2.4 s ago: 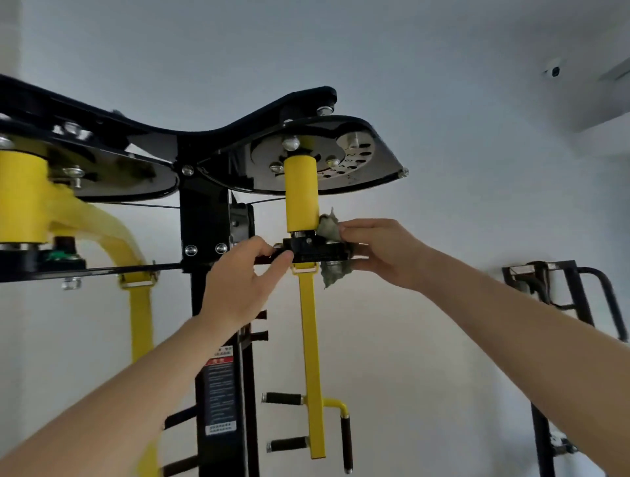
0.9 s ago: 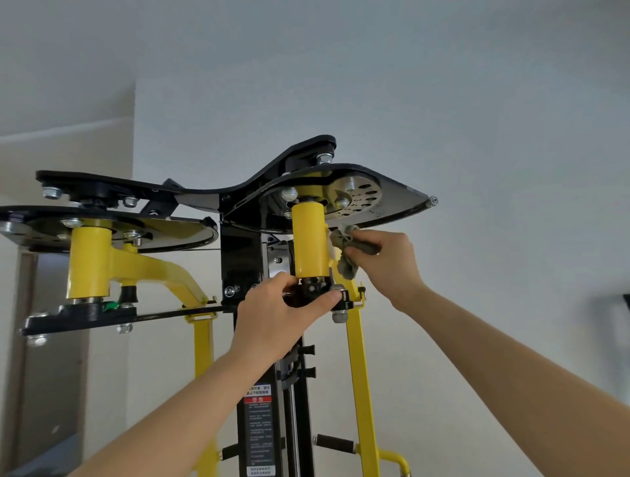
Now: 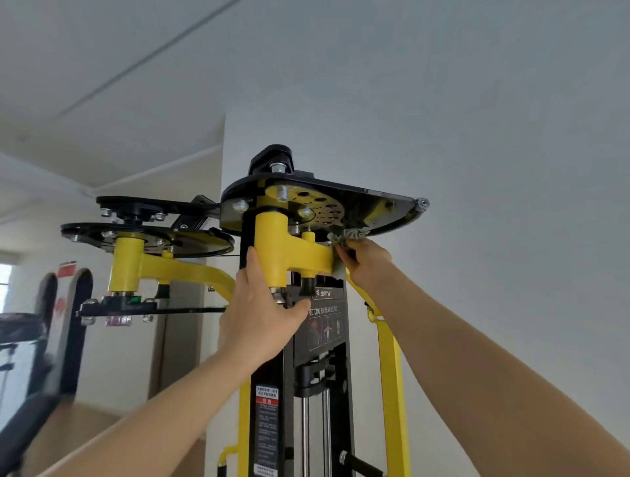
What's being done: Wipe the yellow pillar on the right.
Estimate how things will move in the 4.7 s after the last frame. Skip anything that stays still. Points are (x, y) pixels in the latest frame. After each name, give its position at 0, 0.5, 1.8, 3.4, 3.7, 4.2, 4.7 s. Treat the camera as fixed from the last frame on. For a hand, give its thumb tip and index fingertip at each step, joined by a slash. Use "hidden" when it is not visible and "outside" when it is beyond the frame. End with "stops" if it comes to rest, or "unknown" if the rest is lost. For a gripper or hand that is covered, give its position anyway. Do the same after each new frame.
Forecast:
grey-green cleaning cloth: (346, 237) (351, 237) (379, 231) (356, 241) (394, 236) (393, 181) (295, 176)
left hand: (312, 298)/(255, 241) (309, 300)/(253, 244) (301, 297)/(272, 241) (300, 299)/(272, 246) (301, 299)/(271, 246) (283, 240)/(237, 163) (264, 225)/(254, 167)
right hand: (343, 244)/(346, 240) (367, 221)/(356, 222) (374, 228)/(380, 217) (363, 236)/(360, 232) (407, 233)/(406, 232) (396, 180)/(388, 168) (298, 164)/(285, 159)

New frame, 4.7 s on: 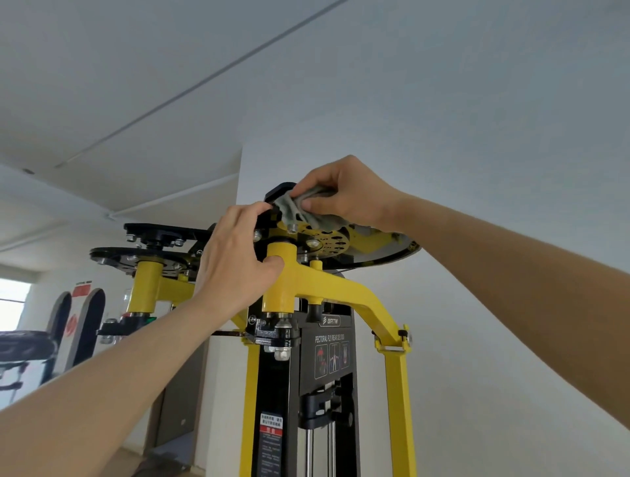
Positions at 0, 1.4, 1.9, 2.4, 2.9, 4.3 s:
grey-green cleaning cloth: (305, 212) (351, 291) (340, 294) (315, 280) (335, 289) (340, 315)
left hand: (275, 255)/(269, 204) (311, 305)/(280, 231) (302, 321)/(305, 283) (300, 321)/(307, 284) (308, 326)/(308, 283) (317, 285)/(332, 290)
right hand: (308, 202)/(297, 197) (355, 293)/(351, 272) (338, 304)/(340, 285) (314, 298)/(318, 269) (332, 302)/(335, 276) (363, 305)/(364, 299)

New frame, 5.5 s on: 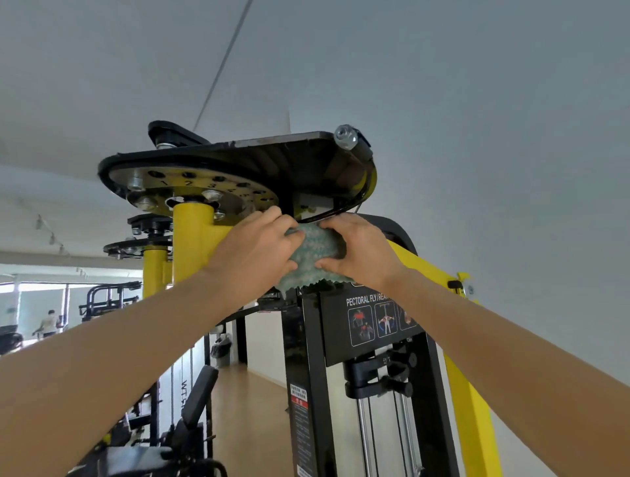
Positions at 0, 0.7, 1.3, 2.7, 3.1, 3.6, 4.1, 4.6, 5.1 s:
grey-green cleaning cloth: (314, 256) (360, 254) (416, 273) (403, 241) (396, 240) (386, 238) (447, 272) (436, 263) (411, 253)
left hand: (284, 271)/(285, 238) (349, 257)/(346, 229) (414, 273)/(410, 250) (345, 263)/(339, 228) (345, 262)/(335, 229) (351, 256)/(334, 227) stops
right hand: (316, 265)/(320, 225) (367, 264)/(366, 235) (423, 290)/(419, 267) (402, 224)/(402, 219) (394, 231)/(378, 226) (394, 248)/(360, 225) (433, 263)/(418, 263) (408, 246)/(406, 259) (387, 230)/(381, 242)

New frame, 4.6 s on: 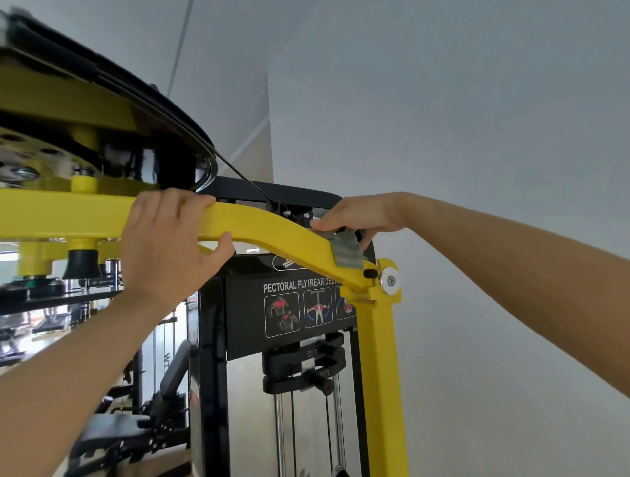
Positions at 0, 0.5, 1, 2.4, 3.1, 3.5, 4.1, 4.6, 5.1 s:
grey-green cleaning cloth: (345, 247) (319, 234) (370, 259) (307, 304) (306, 274) (352, 295) (358, 315) (372, 327) (369, 330)
left hand: (223, 230)/(199, 198) (222, 230)/(201, 199) (223, 229)/(199, 197) (299, 297)/(303, 284) (300, 267)/(291, 259) (356, 296)/(347, 287) (376, 325)/(365, 319) (395, 344)/(365, 327) (392, 335)/(364, 324)
right hand: (308, 224)/(312, 240) (283, 204)/(288, 220) (359, 248)/(349, 244) (301, 311)/(308, 288) (346, 271)/(334, 237) (350, 273)/(338, 246) (350, 273)/(342, 248) stops

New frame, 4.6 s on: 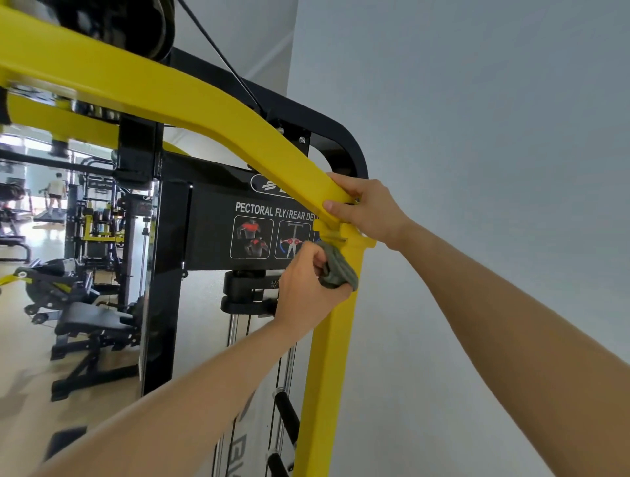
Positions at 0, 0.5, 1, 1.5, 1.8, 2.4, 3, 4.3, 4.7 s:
grey-green cleaning cloth: (337, 266) (334, 269) (326, 336) (324, 323) (340, 350) (357, 319) (343, 289) outside outside
left hand: (356, 287)/(329, 264) (356, 279)/(330, 262) (342, 336)/(331, 326) (319, 311)/(339, 303) (321, 317)/(321, 316) (326, 276)/(325, 274) (331, 269)/(324, 253) outside outside
right hand: (326, 203)/(325, 175) (327, 202)/(327, 175) (323, 203)/(326, 177) (342, 302)/(347, 271) (355, 334)/(351, 335) (384, 294)/(380, 289) (356, 271)/(359, 253) outside outside

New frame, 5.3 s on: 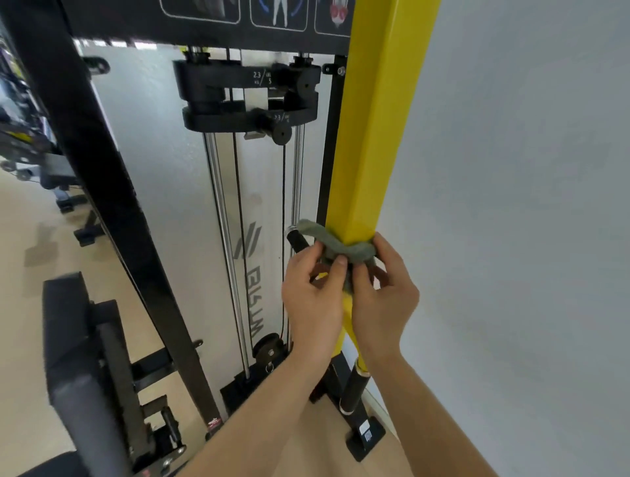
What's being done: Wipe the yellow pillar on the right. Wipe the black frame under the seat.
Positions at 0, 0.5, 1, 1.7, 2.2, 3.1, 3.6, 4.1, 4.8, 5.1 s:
grey-green cleaning cloth: (340, 250) (360, 189) (341, 264) (338, 307) (347, 319) (221, 388) (115, 419) (142, 402) (132, 294) (130, 249)
left hand: (341, 258)/(335, 238) (356, 175)/(340, 145) (331, 259)/(321, 237) (340, 313)/(319, 278) (335, 324)/(334, 320) (213, 361)/(215, 357) (126, 395)/(132, 368) (142, 385)/(138, 339) (60, 270)/(68, 272) (66, 221)/(73, 219)
right hand: (358, 262)/(375, 235) (375, 178)/(395, 154) (357, 259)/(366, 239) (350, 336)/(346, 312) (359, 337)/(357, 313) (239, 380)/(246, 350) (132, 398)/(131, 384) (146, 375)/(140, 372) (179, 251)/(180, 252) (164, 210)/(158, 204)

